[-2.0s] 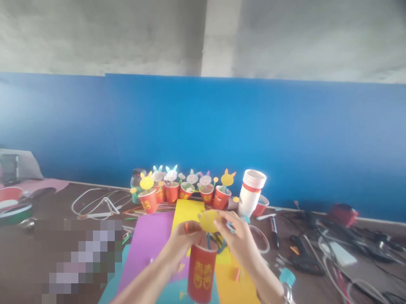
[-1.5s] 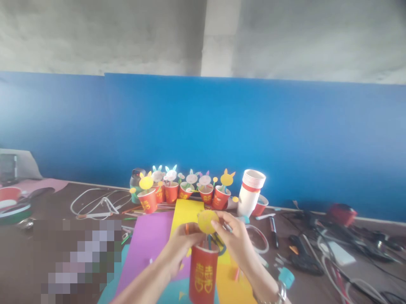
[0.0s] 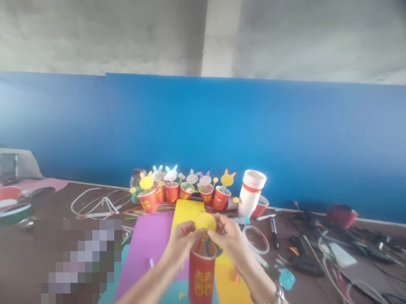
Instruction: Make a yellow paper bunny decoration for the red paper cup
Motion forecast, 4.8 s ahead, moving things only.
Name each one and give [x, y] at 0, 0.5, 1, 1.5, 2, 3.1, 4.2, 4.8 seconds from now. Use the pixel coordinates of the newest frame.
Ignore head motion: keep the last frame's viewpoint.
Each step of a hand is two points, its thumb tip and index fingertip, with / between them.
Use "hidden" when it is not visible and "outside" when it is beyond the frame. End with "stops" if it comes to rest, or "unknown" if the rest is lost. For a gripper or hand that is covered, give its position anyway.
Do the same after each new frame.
red paper cup with yellow bunny head: [202, 274] [203, 274] [202, 271] [208, 266] [203, 261] [200, 259] [178, 240] [172, 234]
left hand: [209, 227]/[197, 239] [212, 229]/[204, 237] [208, 226]/[199, 234] [210, 228]/[210, 230] [203, 223]/[204, 223] [202, 218]/[203, 225] [183, 216]/[175, 208] [203, 243]/[204, 243]
right hand: [209, 231]/[205, 219] [209, 231]/[207, 216] [208, 230]/[208, 225] [209, 227]/[212, 236] [207, 231]/[206, 236] [206, 226]/[206, 234] [208, 262]/[203, 259] [201, 238]/[204, 232]

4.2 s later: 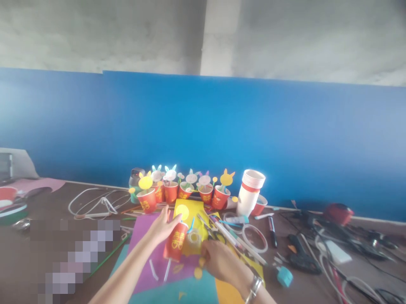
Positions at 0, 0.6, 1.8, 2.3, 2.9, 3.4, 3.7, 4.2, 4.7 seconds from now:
white tape roll: [255, 239] [255, 239] [210, 222] [209, 218] [210, 219] [210, 220] [209, 219] [209, 220] [205, 221]
small yellow paper circle: [202, 262] hidden hidden hidden hidden hidden hidden hidden [201, 230]
left hand: [182, 215]/[174, 208] [203, 242]/[204, 243] [204, 235]/[207, 240] [202, 240]/[208, 246] [202, 237]/[205, 242] [200, 235]/[204, 240] [200, 234]/[203, 238] [201, 235]/[203, 239] [199, 231]/[198, 238]
right hand: [207, 261]/[203, 258] [200, 238]/[203, 231] [213, 223]/[208, 223] [204, 224]/[200, 222] [205, 225]/[201, 226] [206, 230]/[199, 228] [204, 227]/[199, 226] [206, 230]/[199, 228] [204, 226]/[198, 231]

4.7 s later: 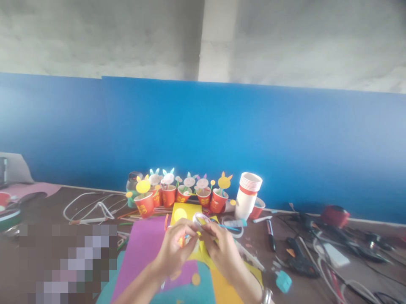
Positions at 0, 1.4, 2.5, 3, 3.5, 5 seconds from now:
white tape roll: [202, 225] [223, 219] [242, 242] stops
left hand: [197, 235]/[196, 243] [190, 221]/[186, 226] [198, 226]/[198, 228] [202, 229]/[198, 235] [204, 230]/[199, 243] [202, 239]/[202, 248]
right hand: [201, 230]/[196, 235] [219, 226]/[217, 232] [203, 228]/[203, 236] [204, 230]/[205, 239] [204, 232]/[205, 243] [208, 235]/[204, 244]

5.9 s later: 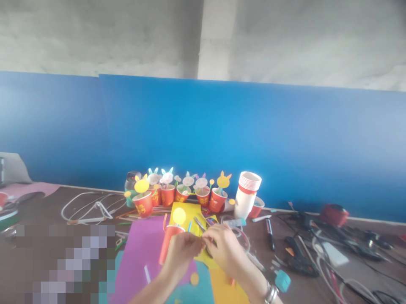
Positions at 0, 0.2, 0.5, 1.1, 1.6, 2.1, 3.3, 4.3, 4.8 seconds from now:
left hand: [200, 243]/[201, 251] [199, 242]/[199, 251] [200, 242]/[200, 251] [199, 242]/[198, 251] [196, 242]/[198, 251] [198, 244]/[198, 255] [201, 240]/[199, 251] [201, 238]/[201, 245] [200, 235]/[199, 243]
right hand: [208, 238]/[204, 249] [207, 236]/[203, 246] [206, 237]/[203, 247] [207, 236]/[203, 246] [206, 236]/[205, 247] [206, 241]/[203, 247] [213, 233]/[210, 237] [237, 226]/[228, 217] [241, 227]/[236, 221]

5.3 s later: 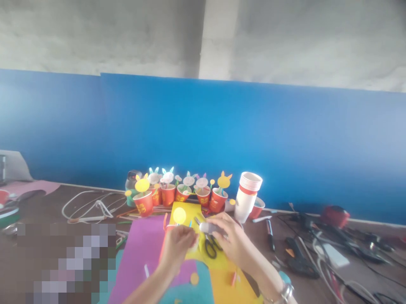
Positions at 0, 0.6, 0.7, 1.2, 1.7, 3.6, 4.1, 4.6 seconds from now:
red paper cup with yellow bunny head: [166, 240] [166, 240] [166, 240] [166, 240] [166, 240] [189, 251] hidden hidden
glue stick with blue end: [211, 228] [221, 217] [232, 218] [244, 229] stops
small yellow paper circle: [199, 233] [198, 231] [198, 229] [199, 230] [200, 232] [211, 223] stops
right hand: [217, 232]/[205, 223] [225, 222]/[218, 213] [234, 220]/[228, 213] [214, 221]/[216, 236] [204, 228]/[203, 236] [211, 219]/[215, 228] [212, 222]/[216, 230] [211, 223]/[217, 224]

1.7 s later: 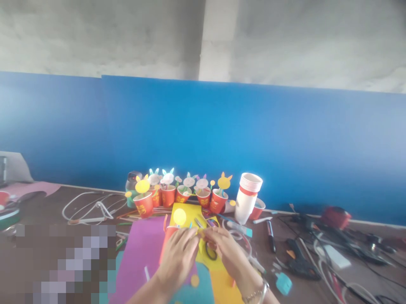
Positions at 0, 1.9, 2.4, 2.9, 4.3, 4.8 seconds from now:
red paper cup with yellow bunny head: [167, 241] [190, 252] hidden hidden [192, 251] [179, 246]
small yellow paper circle: [200, 233] [211, 224] [211, 226] [211, 225] [210, 218] [194, 217]
left hand: [195, 242]/[202, 239] [196, 237]/[178, 207] unknown
right hand: [204, 229]/[203, 237] [211, 221]/[215, 229] [212, 224]/[217, 231] [211, 224]/[217, 226] [208, 220]/[206, 224] [204, 270]/[198, 270]

